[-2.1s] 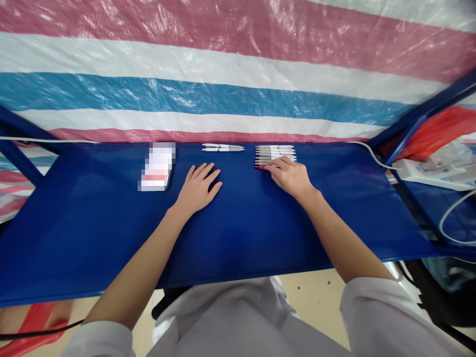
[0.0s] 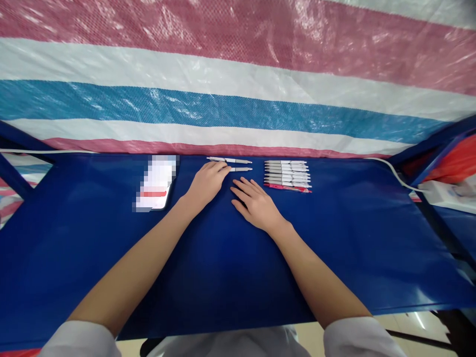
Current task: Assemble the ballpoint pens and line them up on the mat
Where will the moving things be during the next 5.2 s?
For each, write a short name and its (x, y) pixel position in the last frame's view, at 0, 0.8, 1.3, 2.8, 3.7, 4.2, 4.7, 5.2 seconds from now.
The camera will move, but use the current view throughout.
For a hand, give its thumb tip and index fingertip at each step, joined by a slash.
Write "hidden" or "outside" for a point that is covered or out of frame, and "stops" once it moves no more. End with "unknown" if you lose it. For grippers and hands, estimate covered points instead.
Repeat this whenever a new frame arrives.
white pen barrel: (232, 170) (228, 183) (231, 196) (233, 192) (233, 190) (233, 192) (232, 204) (233, 207)
gray pen grip section: (244, 169) (240, 170) (243, 177) (245, 176) (244, 177) stops
left hand: (222, 173)/(232, 169) (223, 185)/(226, 179) (235, 196)/(236, 188) (238, 197)/(237, 187) (239, 193)/(237, 189) (238, 195)/(237, 188) (238, 196)/(242, 197) (239, 201)/(243, 202)

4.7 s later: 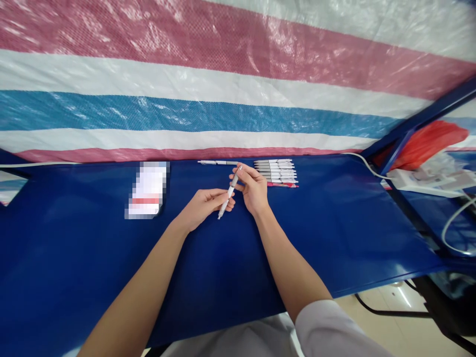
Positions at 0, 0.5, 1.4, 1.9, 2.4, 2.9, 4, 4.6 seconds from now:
white pen barrel: (226, 201) (226, 204) (224, 203) (224, 200) (222, 202) (223, 202) (223, 213) (220, 210)
gray pen grip section: (236, 178) (235, 180) (235, 181) (234, 182) (234, 179) (234, 181) (250, 170) (257, 184)
black ink refill: hidden hidden hidden hidden hidden hidden (238, 188) (226, 177)
left hand: (231, 195)/(235, 196) (232, 199)/(237, 201) (231, 197)/(235, 198) (232, 198)/(233, 198) (230, 196)/(232, 196) (232, 198)/(229, 193) (232, 206)/(236, 199) (225, 198)/(230, 189)
right hand: (238, 170)/(237, 166) (237, 171)/(236, 166) (235, 174)/(234, 169) (234, 174)/(236, 168) (236, 174)/(236, 169) (233, 176)/(236, 168) (255, 164)/(255, 156) (257, 188)/(251, 183)

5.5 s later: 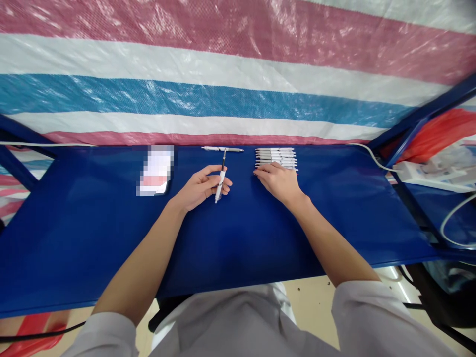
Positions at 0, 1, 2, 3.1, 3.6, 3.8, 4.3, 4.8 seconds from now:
white pen barrel: (220, 185) (217, 183) (222, 181) (214, 174) (213, 172) stops
black ink refill: (224, 159) (221, 157) (233, 169) (246, 167) (238, 173) stops
left hand: (223, 177)/(226, 170) (219, 174)/(223, 166) (228, 178)/(230, 173) (217, 168)/(218, 165) (215, 168)/(213, 163) (216, 167)/(214, 163) (219, 170)/(214, 166) (224, 175)/(220, 171)
right hand: (260, 174)/(254, 174) (242, 157)/(240, 152) (237, 162)/(236, 160) (257, 155)/(256, 150) (243, 160)/(242, 155) stops

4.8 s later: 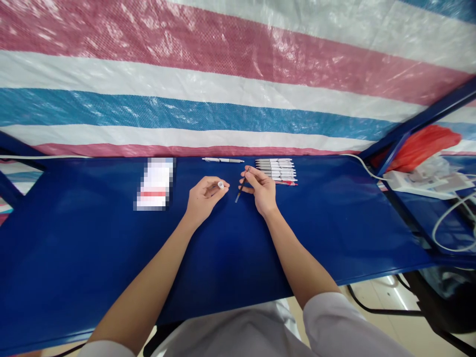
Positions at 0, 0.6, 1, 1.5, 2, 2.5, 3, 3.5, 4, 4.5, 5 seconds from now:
black ink refill: (242, 185) (240, 188) (240, 186) (239, 186) (240, 186) (243, 184) (243, 184) (240, 184) (240, 173) (233, 176) (232, 178)
left hand: (229, 189)/(224, 185) (230, 190)/(227, 188) (223, 182)/(218, 176) (221, 181)/(215, 175) (221, 182)/(216, 175) (219, 179)/(214, 173) (217, 178)/(213, 171) (222, 184)/(221, 173) (226, 190)/(229, 180) (229, 190)/(229, 184) (228, 190)/(230, 186)
right hand: (246, 173)/(245, 167) (244, 174)/(243, 169) (244, 175)/(243, 170) (245, 176)/(244, 173) (242, 181)/(239, 178) (250, 173)/(248, 168) (253, 171)/(252, 167) (247, 172)/(249, 168) (254, 159)/(254, 153) (235, 168)/(236, 165) (236, 170)/(238, 170)

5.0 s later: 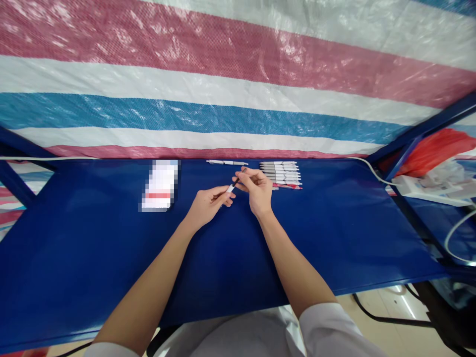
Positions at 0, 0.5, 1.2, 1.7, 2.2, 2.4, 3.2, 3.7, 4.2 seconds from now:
black ink refill: (237, 181) (234, 178) (234, 172) (236, 173) (236, 172) (236, 173) (229, 170) (231, 173) (234, 183)
left hand: (232, 194)/(234, 189) (230, 191)/(232, 186) (229, 189)/(230, 185) (231, 189)/(231, 184) (230, 190)/(231, 186) (231, 190)/(231, 185) (226, 189)/(226, 183) (226, 191)/(226, 187) (224, 196)/(226, 197)
right hand: (240, 173)/(242, 173) (236, 175)/(237, 169) (268, 192)/(261, 187) (271, 190)/(264, 187) (264, 191)/(258, 190) (264, 191)/(258, 192) (250, 169)/(252, 162) (248, 170)/(250, 166) (259, 163)/(261, 160)

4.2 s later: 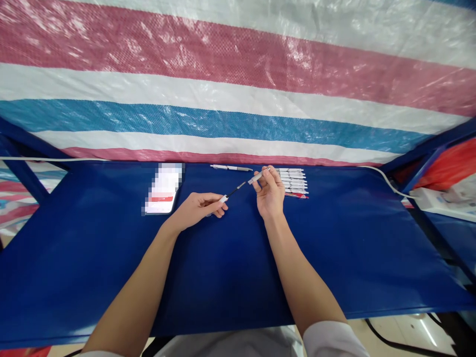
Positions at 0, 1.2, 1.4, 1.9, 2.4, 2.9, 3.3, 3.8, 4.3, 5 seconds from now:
white pen barrel: (220, 201) (227, 198) (228, 197) (235, 194) (232, 202) (234, 200) (231, 205) (235, 201) (232, 205) (234, 201)
gray pen grip section: (255, 178) (240, 185) (242, 184) (247, 182) (246, 185) stops
left hand: (226, 203)/(228, 204) (230, 200)/(234, 203) (233, 198)/(235, 199) (238, 196)/(241, 192) (238, 201)/(242, 202) stops
right hand: (263, 170)/(266, 167) (242, 180)/(245, 176) (245, 179)/(249, 175) (252, 176)/(255, 173) (248, 179)/(248, 176) (245, 180)/(253, 184) (248, 180)/(248, 178) (249, 179)/(257, 185) (250, 180)/(249, 176) (248, 180)/(251, 178)

